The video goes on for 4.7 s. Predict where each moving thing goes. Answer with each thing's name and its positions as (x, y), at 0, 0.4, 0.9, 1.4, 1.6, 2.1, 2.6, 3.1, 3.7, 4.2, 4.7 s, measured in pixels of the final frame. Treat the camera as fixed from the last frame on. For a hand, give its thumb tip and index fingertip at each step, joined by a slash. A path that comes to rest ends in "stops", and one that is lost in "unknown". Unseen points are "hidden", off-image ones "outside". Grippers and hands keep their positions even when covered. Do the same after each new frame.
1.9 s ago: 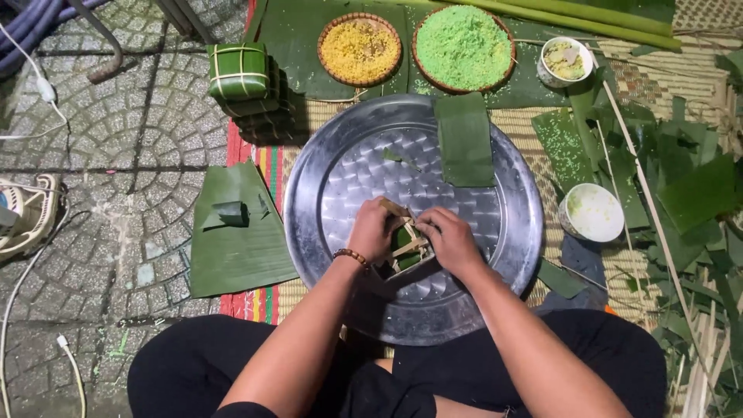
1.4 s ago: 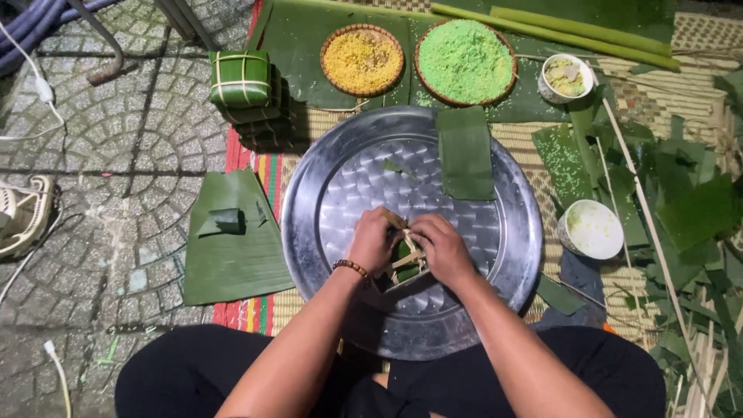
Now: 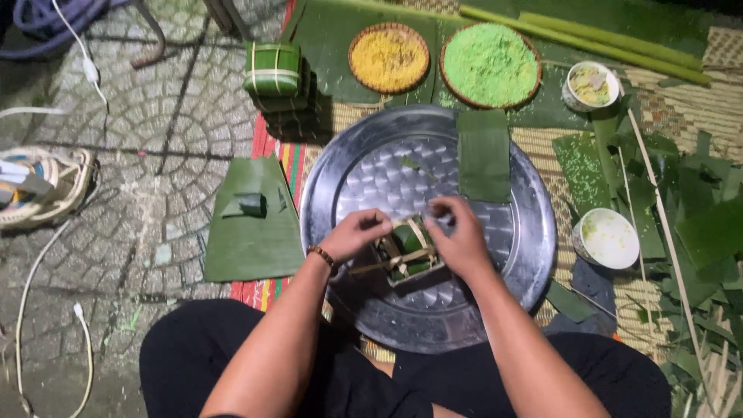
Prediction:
square leaf-wrapped rice cake tied with bamboo strips: (407, 248) (415, 236) (414, 238) (417, 237) (419, 240) (418, 242) stops
left hand: (388, 227)/(388, 230) (397, 219)/(398, 214) (402, 206)/(410, 207) (402, 222)/(399, 221) (405, 223)/(407, 223) (411, 231)/(403, 229) (409, 227)/(404, 231) (405, 225)/(405, 229) (406, 238)/(399, 234) (403, 236)/(405, 236) (403, 232)/(400, 220)
right hand: (427, 224)/(431, 205) (442, 232)/(440, 226) (429, 229)/(433, 225) (430, 223)/(429, 226) (430, 226)/(428, 230) (438, 235)/(429, 220) (432, 233)/(443, 216) (431, 227)/(426, 221) (430, 223)/(419, 217) (421, 216)/(432, 215) (449, 198)/(448, 203)

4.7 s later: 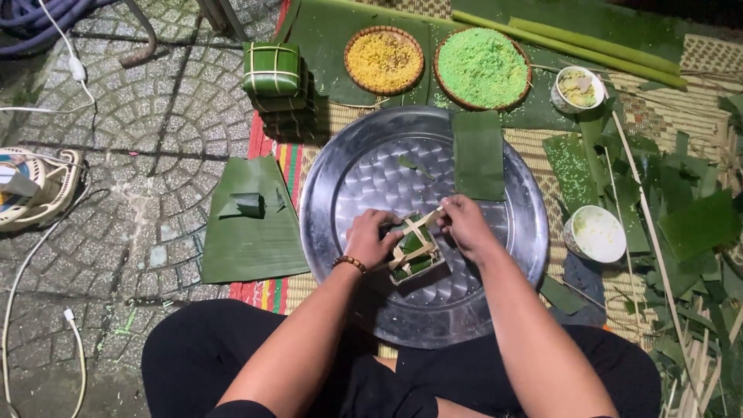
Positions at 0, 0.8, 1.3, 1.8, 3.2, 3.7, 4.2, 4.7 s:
left hand: (400, 234)/(397, 222) (418, 230)/(417, 217) (422, 228)/(417, 224) (425, 222)/(419, 219) (413, 243)/(413, 225) (424, 226)/(419, 225) (424, 241)/(420, 230) (424, 225)/(419, 224)
right hand: (445, 200)/(444, 205) (435, 220)/(433, 212) (432, 227)/(440, 229) (441, 235)/(432, 235) (418, 235)/(423, 231) (426, 234)/(428, 229) (429, 233)/(428, 230) (433, 229)/(431, 224)

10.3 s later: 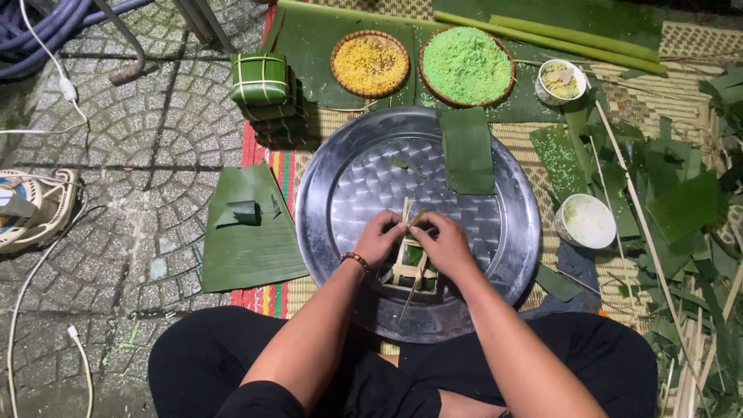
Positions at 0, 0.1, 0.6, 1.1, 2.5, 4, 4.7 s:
left hand: (404, 225)/(401, 226) (406, 226)/(404, 226) (406, 223)/(408, 218) (405, 226)/(403, 217) (400, 227)/(402, 225) (396, 237)/(391, 239) (403, 231)/(397, 231)
right hand: (413, 233)/(416, 230) (413, 232)/(418, 231) (412, 234)/(414, 230) (418, 237)/(404, 225) (419, 239)/(407, 230) (415, 227)/(413, 219) (428, 227)/(422, 207)

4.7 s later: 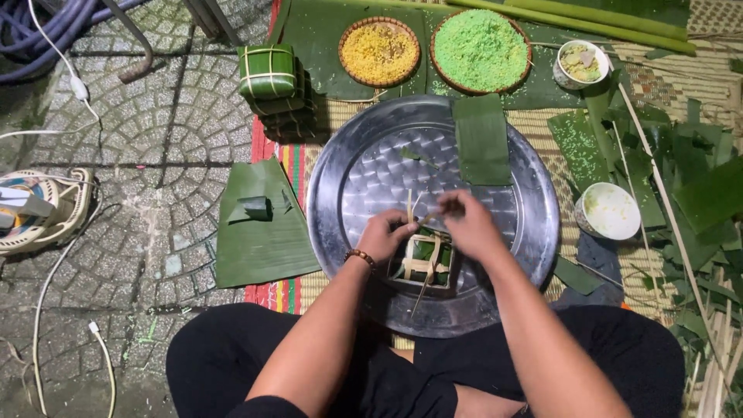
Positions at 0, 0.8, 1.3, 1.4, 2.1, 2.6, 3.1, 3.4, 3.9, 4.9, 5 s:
left hand: (418, 227)/(412, 227) (415, 224)/(406, 231) (426, 231)/(415, 236) (427, 234)/(418, 236) (423, 227)/(421, 231) (415, 228)/(404, 214) (420, 241)/(404, 223) (418, 233)/(412, 225) (417, 225)/(421, 222) (411, 232)/(416, 222) (410, 241)/(414, 222)
right hand: (445, 223)/(439, 203) (415, 253)/(422, 238) (427, 232)/(430, 231) (430, 232)/(433, 232) (427, 236)/(430, 233) (430, 232)/(430, 225) (420, 221)/(419, 221) (425, 225)/(427, 226) (435, 228)/(437, 225) (423, 236)/(424, 224) (424, 236)/(424, 221)

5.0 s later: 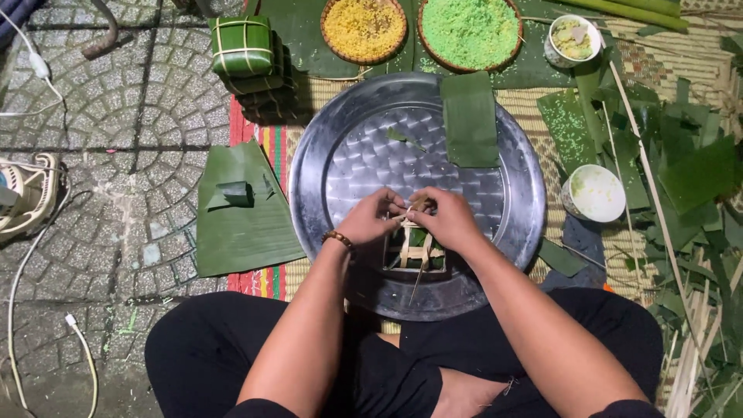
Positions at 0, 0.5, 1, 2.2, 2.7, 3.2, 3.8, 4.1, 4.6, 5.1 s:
left hand: (399, 224)/(403, 205) (402, 231)/(400, 209) (400, 228)/(400, 206) (404, 212)/(399, 203) (409, 210)/(411, 208) (400, 205)/(398, 203) (402, 208)/(403, 210) (399, 208)/(400, 211) (399, 215)/(399, 220) (400, 221)/(402, 215)

